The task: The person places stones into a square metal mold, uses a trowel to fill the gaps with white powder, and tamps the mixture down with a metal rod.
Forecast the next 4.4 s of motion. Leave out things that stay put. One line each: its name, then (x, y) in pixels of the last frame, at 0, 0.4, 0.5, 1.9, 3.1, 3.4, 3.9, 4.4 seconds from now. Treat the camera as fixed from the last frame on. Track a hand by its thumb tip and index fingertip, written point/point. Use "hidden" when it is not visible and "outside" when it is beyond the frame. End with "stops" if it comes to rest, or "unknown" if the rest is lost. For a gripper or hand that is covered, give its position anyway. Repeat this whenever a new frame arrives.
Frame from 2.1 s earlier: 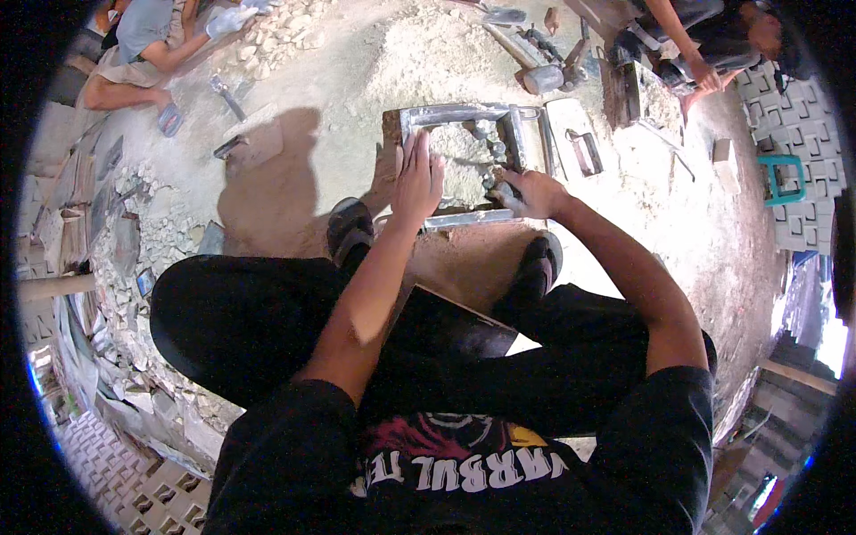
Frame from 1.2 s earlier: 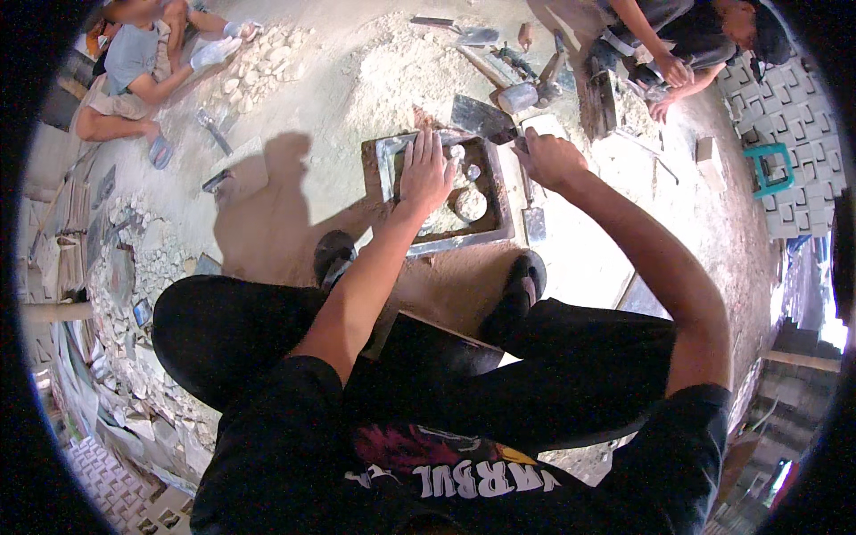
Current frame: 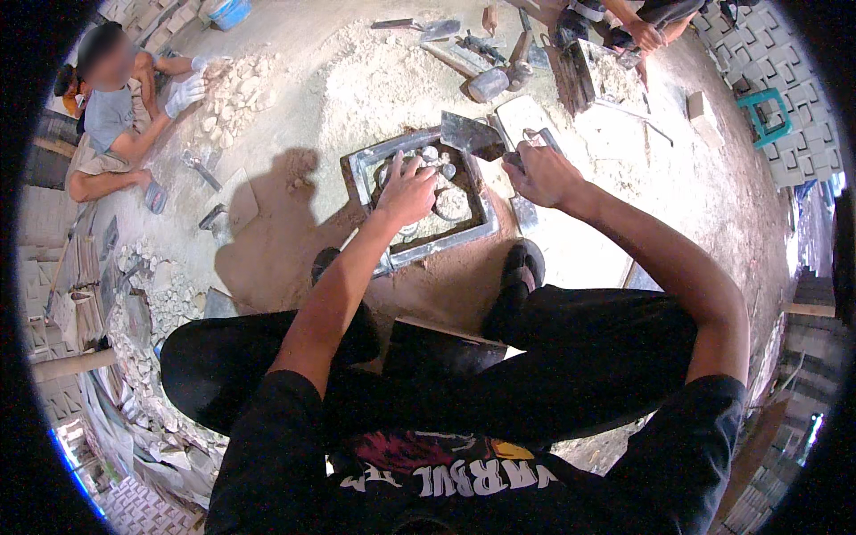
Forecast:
flat-bladed metal trowel: (483, 142) (498, 132) (496, 132) (468, 172) (499, 149) (498, 141) (495, 145) (508, 139)
left hand: (432, 191)/(432, 179) (423, 188)/(426, 164) (421, 186)/(422, 161) (412, 222)/(389, 203) (445, 160)/(439, 160) (421, 179)/(415, 166) (439, 143)/(425, 150) (446, 172)/(446, 164)
right hand: (509, 165)/(523, 162) (514, 156)/(533, 156) (512, 156)/(532, 159) (492, 187)/(510, 178) (520, 172)/(536, 170) (519, 166)/(535, 165) (516, 171)/(531, 168) (525, 163)/(541, 167)

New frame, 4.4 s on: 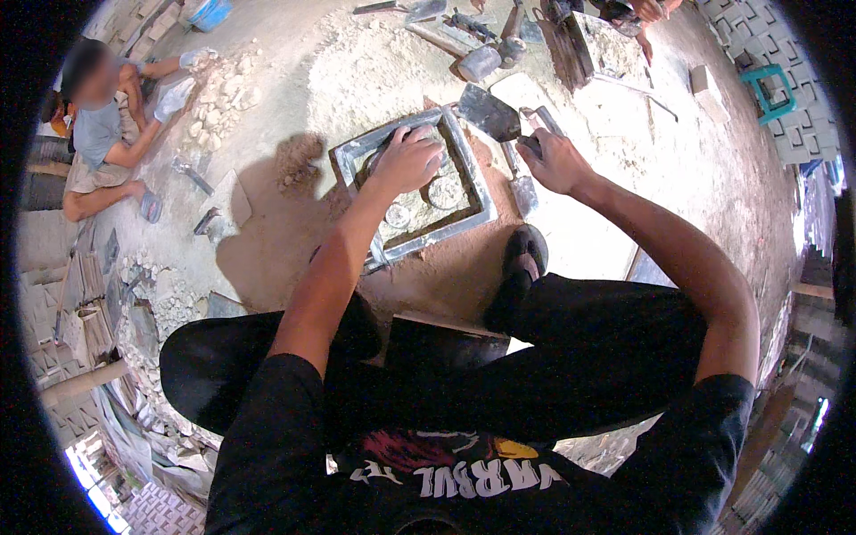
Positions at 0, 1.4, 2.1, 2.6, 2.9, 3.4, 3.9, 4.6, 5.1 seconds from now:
flat-bladed metal trowel: (499, 122) (398, 72) stops
metal tamping rod with flat head: (514, 163) (491, 133) (525, 106) (410, 115) (450, 99) (431, 96) (403, 77) (430, 61) (403, 80)
left hand: (437, 159)/(438, 150) (408, 116)/(392, 110) (420, 129)/(412, 118) (409, 162)/(393, 141) (474, 205)/(458, 169) (421, 146)/(400, 121) (428, 151)/(406, 119) (422, 153)/(405, 120) (423, 153)/(412, 122)
right hand: (520, 146)/(538, 148) (485, 104)/(492, 103) (528, 49)/(530, 79) (438, 68)/(444, 88) (454, 67)/(456, 81) (430, 70)/(431, 89) (400, 74)/(413, 84) (426, 70)/(426, 82) (451, 47)/(447, 70)

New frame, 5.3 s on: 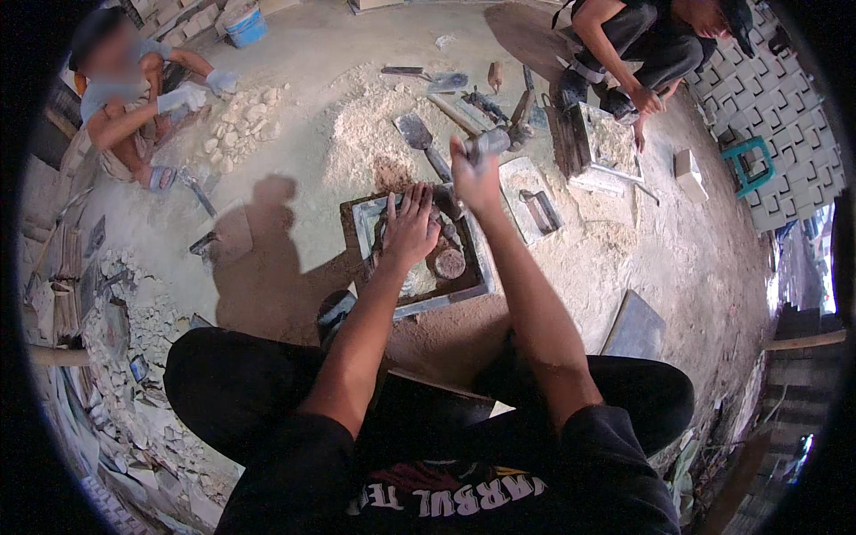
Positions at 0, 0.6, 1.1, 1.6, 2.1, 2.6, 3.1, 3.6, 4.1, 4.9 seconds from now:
metal tamping rod with flat head: (471, 167) (475, 181) (482, 208) (486, 207) (487, 206) (479, 187) (480, 189) (471, 181) (458, 177) (477, 172)
left hand: (432, 220)/(428, 190) (421, 226)/(418, 195) (425, 208)/(414, 186) (442, 188)/(434, 187) (423, 180)/(415, 172) (415, 205)/(401, 184) (418, 221)/(403, 195) (397, 223)/(389, 200) (384, 220)/(371, 201) (390, 222)/(379, 198)
right hand: (466, 138)/(461, 155) (475, 134)/(475, 154) (491, 161)/(482, 183) (481, 158)/(475, 183) (483, 169)/(478, 191) (465, 155)/(463, 176) (474, 161)/(472, 180) (461, 156)/(463, 182) (442, 151)/(446, 168) (469, 155)/(467, 174)

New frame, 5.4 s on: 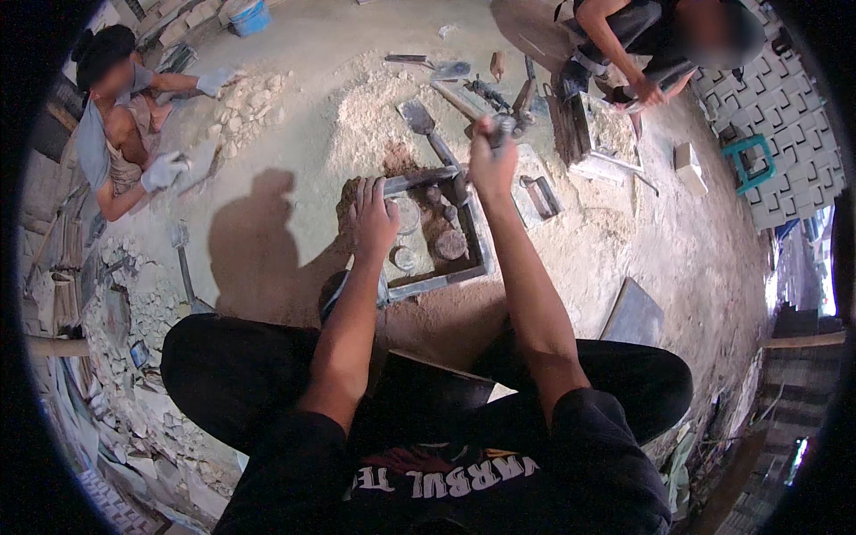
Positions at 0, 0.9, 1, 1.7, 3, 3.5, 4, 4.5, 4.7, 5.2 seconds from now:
metal tamping rod with flat head: (486, 150) (492, 202) (495, 187) (495, 216) (513, 233) (510, 237) (499, 236) (516, 226) (518, 233) (489, 233)
left hand: (389, 202)/(381, 179) (426, 187)/(419, 170) (427, 188)/(420, 170) (398, 177)/(391, 172) (392, 177)/(389, 177) (391, 175)/(387, 177) (386, 182)/(380, 178) (369, 190)/(360, 187) (365, 182)/(366, 191) (397, 122)/(383, 108)
right hand: (484, 133)/(483, 145) (489, 174)/(489, 180) (490, 169)/(489, 179) (484, 174)/(482, 193) (498, 202)/(494, 233) (502, 202)/(498, 230) (486, 208)/(485, 219) (525, 183)/(517, 210) (513, 207)/(510, 233) (469, 228)/(464, 241)

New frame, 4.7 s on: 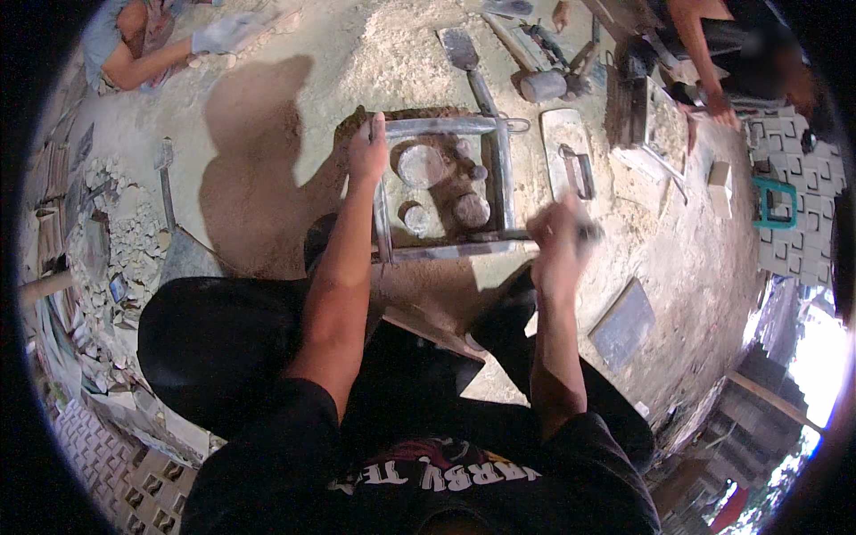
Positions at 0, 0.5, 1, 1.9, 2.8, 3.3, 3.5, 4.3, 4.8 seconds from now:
metal tamping rod with flat head: (562, 234) (526, 221) (474, 259) (460, 264) (531, 250) (539, 248) (537, 261) (460, 242) (449, 264)
left hand: (381, 114)/(380, 122) (438, 53)/(422, 32) (406, 176)/(415, 134) (398, 148)/(409, 116) (393, 156)/(406, 116) unknown
right hand: (564, 203)/(552, 231) (505, 209)/(494, 222) (457, 228)/(456, 261) (414, 228)/(412, 242) (540, 215)/(522, 237) (540, 216)/(527, 246) (536, 222)/(514, 245) (426, 238)/(425, 236) (402, 267)/(425, 247)

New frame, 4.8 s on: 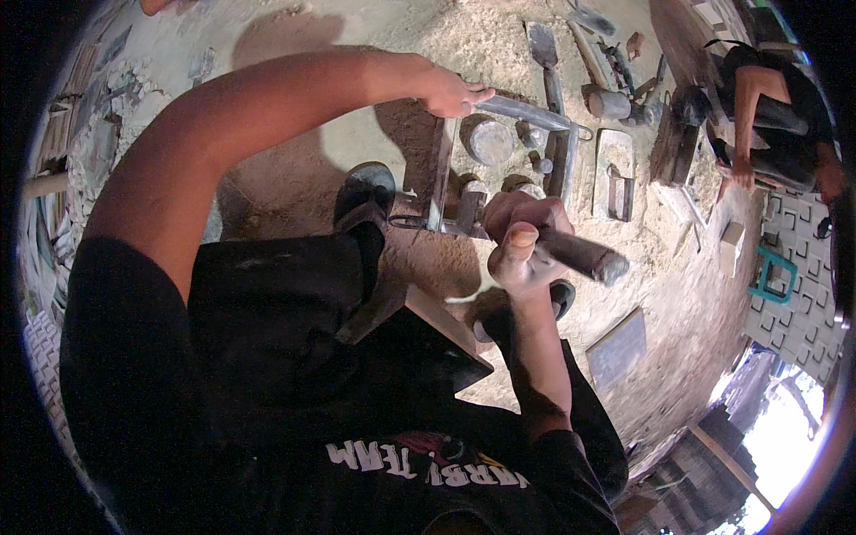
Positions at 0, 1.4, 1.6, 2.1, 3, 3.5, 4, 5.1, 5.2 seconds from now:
metal tamping rod with flat head: (546, 241) (517, 82) (532, 95) (525, 89) (518, 207) (525, 241) (535, 219) (521, 101) (533, 83)
left hand: (468, 113)/(489, 95) (473, 75)/(464, 93) (471, 69)/(472, 89) (469, 71)/(472, 91) (472, 78)/(471, 92) (475, 89)/(472, 92) (474, 85)/(471, 90) (474, 89)/(467, 96) (475, 89)/(473, 99)
right hand: (507, 231)/(514, 219) (510, 63)/(500, 88) (510, 59)/(499, 81) (511, 56)/(495, 78) (490, 157)/(478, 181) (501, 188)/(485, 213) (510, 174)/(494, 197) (499, 72)/(493, 95) (518, 57)/(510, 83)

